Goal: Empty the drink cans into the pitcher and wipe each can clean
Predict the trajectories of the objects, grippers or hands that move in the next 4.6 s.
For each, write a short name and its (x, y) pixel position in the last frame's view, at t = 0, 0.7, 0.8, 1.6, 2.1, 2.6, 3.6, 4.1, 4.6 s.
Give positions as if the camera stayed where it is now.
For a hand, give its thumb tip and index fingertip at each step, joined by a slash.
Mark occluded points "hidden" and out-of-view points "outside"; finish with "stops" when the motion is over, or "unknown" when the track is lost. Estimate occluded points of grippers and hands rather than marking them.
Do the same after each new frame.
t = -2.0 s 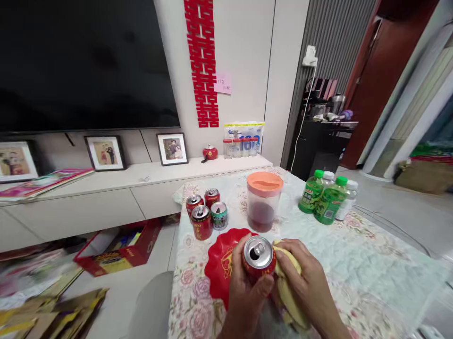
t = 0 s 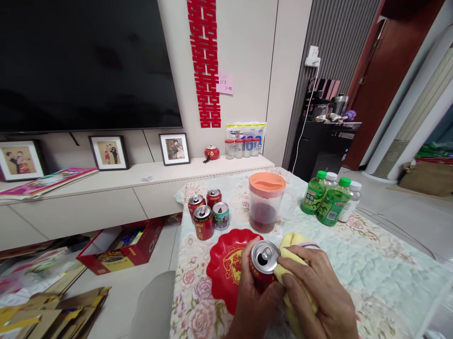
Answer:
red drink can with silver top: (265, 265) (274, 271) (268, 266) (268, 271) (262, 262) (268, 266) (265, 260) (270, 266) (273, 269)
yellow cloth: (294, 278) (304, 286) (301, 287) (299, 287) (292, 290) (301, 280) (298, 287) (302, 283) (302, 284)
left hand: (278, 278)/(259, 242) (282, 289)/(264, 246) (277, 280)/(259, 244) (281, 293)/(257, 246) (271, 282)/(249, 236) (282, 284)/(259, 241) (271, 272)/(256, 240) (281, 284)/(262, 242) (286, 297)/(265, 245)
right hand: (289, 276)/(279, 262) (296, 261)/(291, 260) (292, 263)/(287, 263) (290, 255)/(284, 256) (282, 253)/(278, 256) (292, 274)/(285, 271) (289, 264)/(284, 265) (296, 262)/(290, 262) (295, 260)/(289, 256)

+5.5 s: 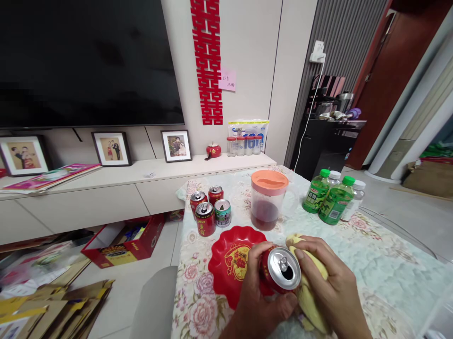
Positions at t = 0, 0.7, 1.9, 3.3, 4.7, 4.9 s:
red drink can with silver top: (280, 271) (268, 262) (270, 265) (270, 262) stops
yellow cloth: (309, 283) (301, 272) (302, 279) (301, 282) (299, 294) (301, 292)
left hand: (294, 296)/(273, 248) (280, 284)/(259, 243) (286, 284)/(263, 243) (280, 275)/(263, 242) (281, 280)/(258, 240) (283, 276)/(260, 241)
right hand: (298, 253)/(294, 252) (294, 271)/(286, 265) (294, 269)/(288, 264) (293, 259)/(289, 257) (285, 250)/(281, 253) (291, 258)/(287, 257)

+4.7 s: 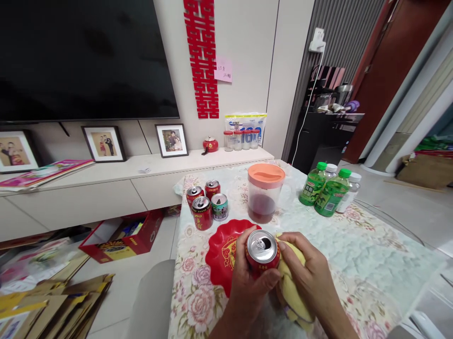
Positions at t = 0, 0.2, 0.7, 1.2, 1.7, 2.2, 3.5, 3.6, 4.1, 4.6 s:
red drink can with silver top: (263, 254) (263, 253) (273, 259) (258, 249) (271, 263) (259, 250) (268, 257) (267, 257) (259, 248) (265, 255)
yellow cloth: (293, 283) (295, 281) (302, 275) (290, 271) (299, 276) (291, 279) (297, 277) (295, 279) (289, 278) (293, 274)
left hand: (275, 271)/(254, 232) (277, 267)/(256, 233) (281, 276)/(265, 233) (273, 263)/(254, 234) (285, 288)/(262, 238) (274, 266)/(253, 235) (278, 275)/(258, 237) (275, 273)/(256, 236) (271, 259)/(254, 233) (274, 268)/(256, 232)
right hand: (281, 242)/(276, 244) (286, 250)/(282, 248) (294, 244)/(289, 245) (282, 259)/(275, 258) (288, 240)/(283, 243) (281, 247)/(277, 248) (288, 240)/(284, 244) (284, 238)/(281, 244) (283, 249)/(278, 249) (286, 243)/(280, 244)

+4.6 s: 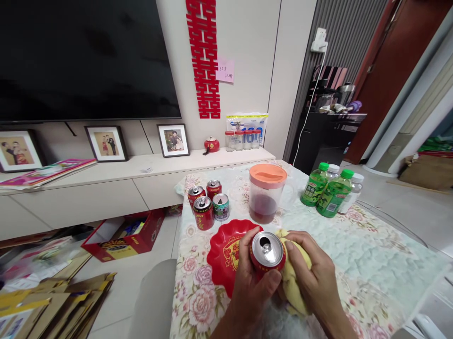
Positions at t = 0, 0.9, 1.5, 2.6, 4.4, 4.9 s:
red drink can with silver top: (267, 255) (265, 255) (253, 245) (278, 253) (364, 211) (364, 212)
yellow cloth: (295, 275) (298, 274) (292, 278) (305, 275) stops
left hand: (276, 269)/(258, 233) (278, 268)/(256, 233) (257, 256)/(248, 231) (290, 272)/(256, 231) unknown
right hand: (288, 244)/(282, 245) (291, 260)/(286, 258) (281, 257)/(280, 266) (271, 270)/(278, 222) (352, 215)/(368, 206) (358, 216)/(365, 213)

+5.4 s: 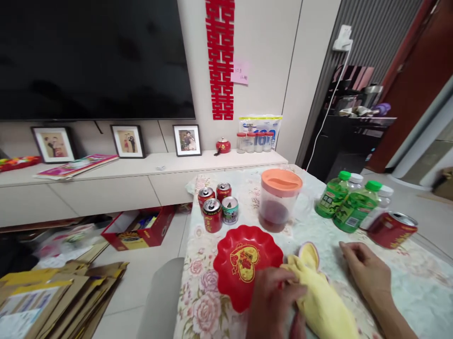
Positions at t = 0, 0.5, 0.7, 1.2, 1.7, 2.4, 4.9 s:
red drink can with dark rim: (212, 216) (212, 216) (214, 213) (217, 214) (246, 238) (248, 238) (257, 240)
clear pitcher with orange lid: (278, 200) (278, 200) (278, 200) (278, 200) (278, 200) (278, 200) (297, 228)
left hand: (283, 298)/(293, 277) (216, 220)/(196, 203) (219, 217)/(201, 203) (227, 219)/(208, 206) (256, 240)/(240, 224) (251, 246)/(238, 226) (257, 249)/(243, 226)
right hand: (347, 245)/(350, 251) (332, 246)/(337, 253) (332, 246)/(337, 254) (331, 246)/(337, 254) (332, 245)/(337, 252) (311, 198)/(305, 201) (312, 200)/(332, 215)

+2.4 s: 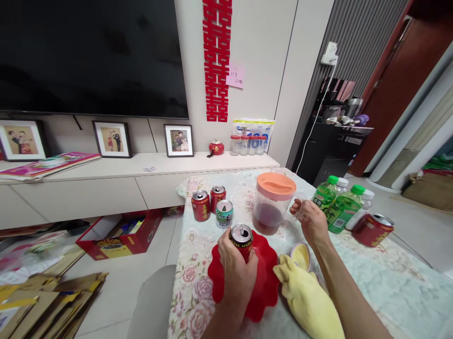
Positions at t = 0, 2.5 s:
red drink can with dark rim: (241, 242) (251, 243)
clear pitcher with orange lid: (273, 203) (292, 231)
right hand: (303, 201)/(296, 204) (306, 204)/(323, 217)

